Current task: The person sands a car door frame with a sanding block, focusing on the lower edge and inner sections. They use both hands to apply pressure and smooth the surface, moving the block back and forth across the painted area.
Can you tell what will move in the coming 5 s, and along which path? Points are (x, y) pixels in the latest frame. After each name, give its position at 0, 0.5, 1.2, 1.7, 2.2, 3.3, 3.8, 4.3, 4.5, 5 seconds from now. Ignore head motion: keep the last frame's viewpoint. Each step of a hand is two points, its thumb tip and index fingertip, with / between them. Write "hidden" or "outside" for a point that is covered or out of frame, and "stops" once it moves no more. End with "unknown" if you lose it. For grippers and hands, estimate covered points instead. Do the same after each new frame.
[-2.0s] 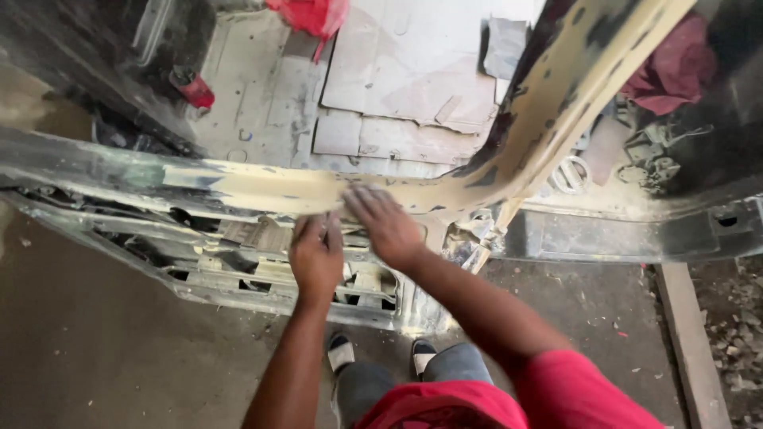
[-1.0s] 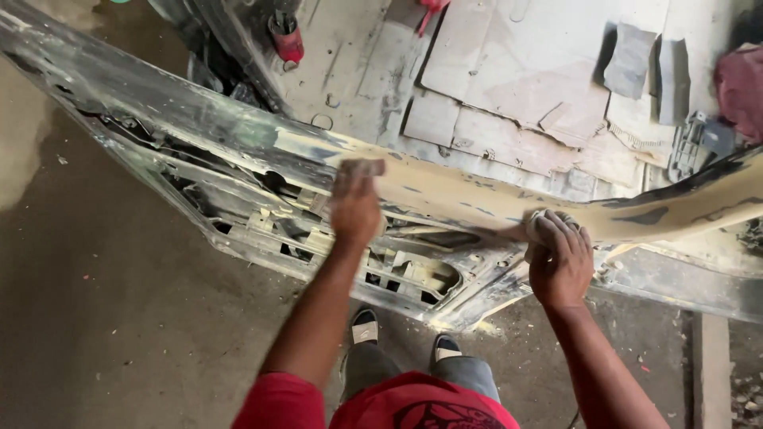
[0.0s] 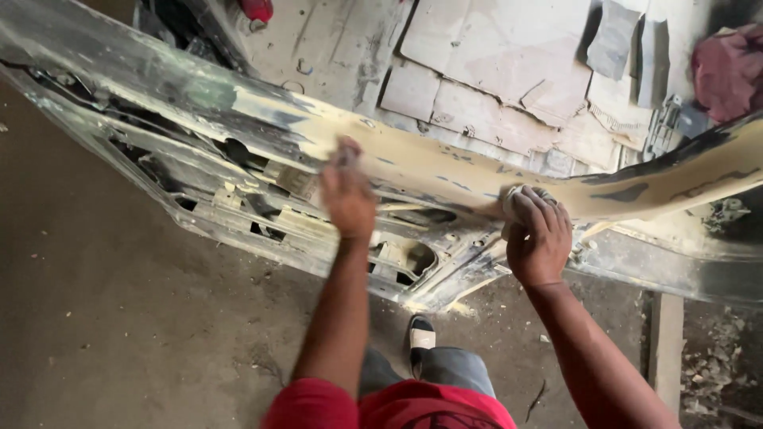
folded reddish-brown sandpaper: (347, 150) (371, 157) (336, 154) (375, 165) (344, 144) (270, 113) (282, 149) (403, 238) (403, 239) (486, 231)
crumpled off-white rag: (523, 200) (523, 195) (517, 204) (417, 174) (416, 170) (377, 159) (506, 263) (458, 232) (437, 217) (374, 175)
left hand: (357, 167)/(350, 144) (397, 177)/(369, 152) (392, 156)/(338, 145) (405, 224)/(384, 168) (365, 199)/(355, 142) (267, 143)/(277, 111) (315, 169)/(319, 156) (398, 242)/(390, 237) (398, 260)/(404, 229) (373, 156)/(384, 149)
right hand: (520, 216)/(519, 193) (520, 217)/(516, 193) (518, 219)/(515, 196) (413, 194)/(412, 169) (414, 194)/(419, 164) (364, 173)/(385, 153) (500, 264)/(506, 260) (408, 243)/(405, 235) (417, 245)/(410, 241) (498, 232)/(492, 236)

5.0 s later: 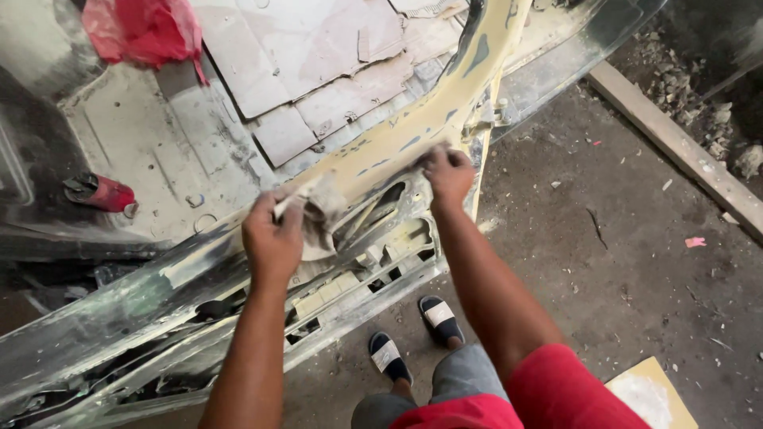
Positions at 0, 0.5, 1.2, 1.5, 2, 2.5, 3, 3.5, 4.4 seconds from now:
folded reddish-brown sandpaper: (428, 158) (392, 176) (404, 198) (430, 216) (430, 163) (392, 188) (374, 193) (415, 166) (446, 163)
crumpled off-white rag: (314, 216) (315, 202) (320, 198) (316, 194) (318, 193) (320, 199) (317, 196) (289, 239) (286, 241)
left hand: (298, 205)/(298, 193) (309, 195)/(306, 183) (313, 195)/(309, 184) (325, 198)/(309, 179) (324, 193)/(308, 185) (327, 198)/(311, 191) (326, 199)/(315, 187) (271, 223)/(270, 218) (269, 225)/(266, 218)
right hand: (436, 150)/(436, 157) (407, 162)/(403, 171) (412, 186)/(407, 184) (429, 218)/(435, 207) (430, 156)/(431, 159) (403, 180)/(403, 179) (379, 191)/(380, 194) (406, 176)/(405, 182) (445, 161)/(448, 157)

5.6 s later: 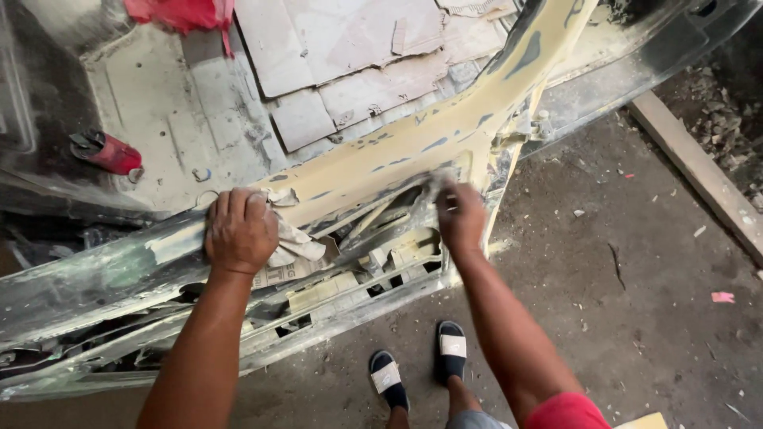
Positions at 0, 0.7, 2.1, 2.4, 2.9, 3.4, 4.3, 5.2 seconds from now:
folded reddish-brown sandpaper: (444, 182) (392, 199) (454, 207) (420, 184) (435, 184) (398, 199) (434, 181) (418, 193)
crumpled off-white rag: (286, 235) (351, 199) (316, 249) (291, 167) (289, 175) (320, 158) stops
left hand: (272, 211)/(266, 198) (355, 172)/(347, 167) (308, 239)/(296, 241) (285, 184)/(282, 168) (283, 185)/(281, 175) (322, 182)/(322, 166) (322, 182)/(323, 167) (327, 178)/(324, 167)
right hand: (440, 189)/(442, 188) (387, 211)/(389, 205) (458, 202)/(460, 197) (424, 177)/(429, 175) (428, 177)/(431, 179) (397, 195)/(400, 195) (424, 180)/(426, 179) (410, 186)/(410, 188)

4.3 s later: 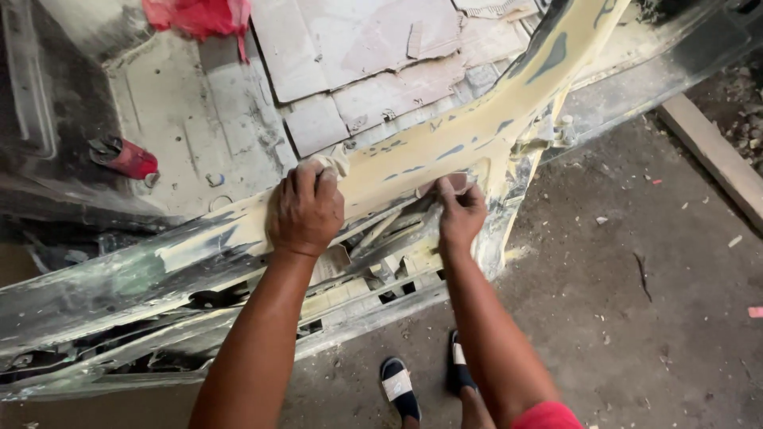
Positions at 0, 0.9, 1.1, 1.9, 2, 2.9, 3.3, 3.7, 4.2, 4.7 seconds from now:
folded reddish-brown sandpaper: (446, 185) (429, 196) (454, 179) (416, 194) (404, 209) (372, 218) (369, 220) (394, 208) stops
right hand: (436, 184)/(438, 183) (421, 190)/(421, 192) (439, 179)/(444, 178) (405, 192)/(414, 197) (394, 203)/(403, 206) (370, 217)/(380, 221) (372, 216)/(381, 218) (383, 204)/(397, 215) (392, 197)/(399, 204) (387, 211)/(402, 215)

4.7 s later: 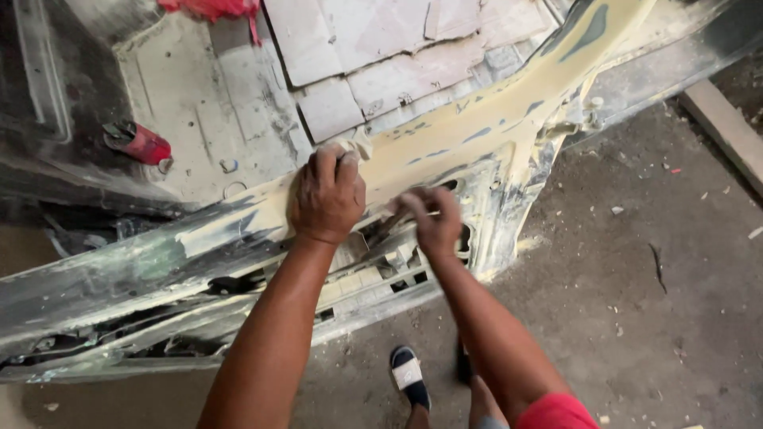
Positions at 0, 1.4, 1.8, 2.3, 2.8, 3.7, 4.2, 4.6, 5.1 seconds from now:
folded reddish-brown sandpaper: (411, 199) (418, 197) (439, 188) (465, 178) (396, 208) (385, 212) (442, 187) (452, 184) (479, 168)
right hand: (402, 202)/(417, 207) (407, 194)/(413, 199) (420, 188)/(426, 185) (445, 177)/(446, 182) (395, 204)/(403, 203) (387, 209)/(393, 206) (430, 183)/(436, 186) (443, 180)/(448, 184) (463, 164)/(462, 170)

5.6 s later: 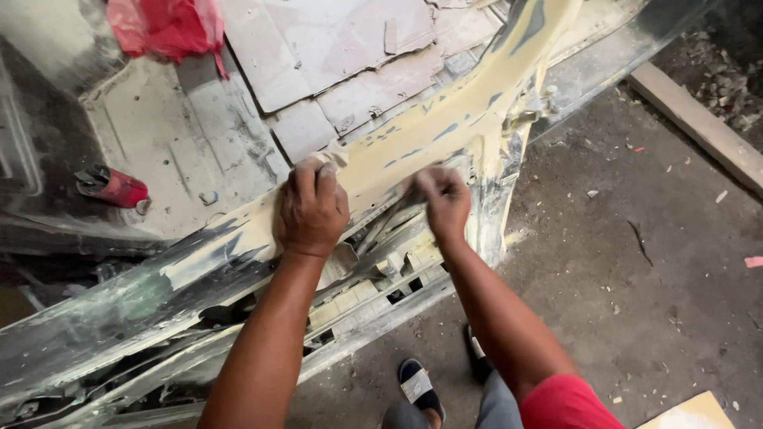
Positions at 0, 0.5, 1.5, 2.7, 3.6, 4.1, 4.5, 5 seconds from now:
folded reddish-brown sandpaper: (427, 178) (446, 172) (404, 197) (440, 194) (521, 229) (497, 229) (471, 230) (362, 212)
crumpled off-white rag: (331, 158) (322, 167) (284, 199) (252, 227) (331, 255) (469, 171) (227, 282) (249, 200)
left hand: (334, 182)/(330, 164) (329, 190)/(321, 169) (292, 223)/(286, 208) (261, 248)/(252, 235) (304, 264)/(302, 259) (466, 184)/(467, 176) (249, 274)/(234, 267) (264, 218)/(259, 207)
right hand: (432, 174)/(432, 176) (440, 169)/(441, 171) (395, 198)/(399, 203) (441, 190)/(444, 192) (522, 228)/(525, 228) (497, 223)/(499, 222) (466, 227)/(471, 223) (356, 209)/(363, 208)

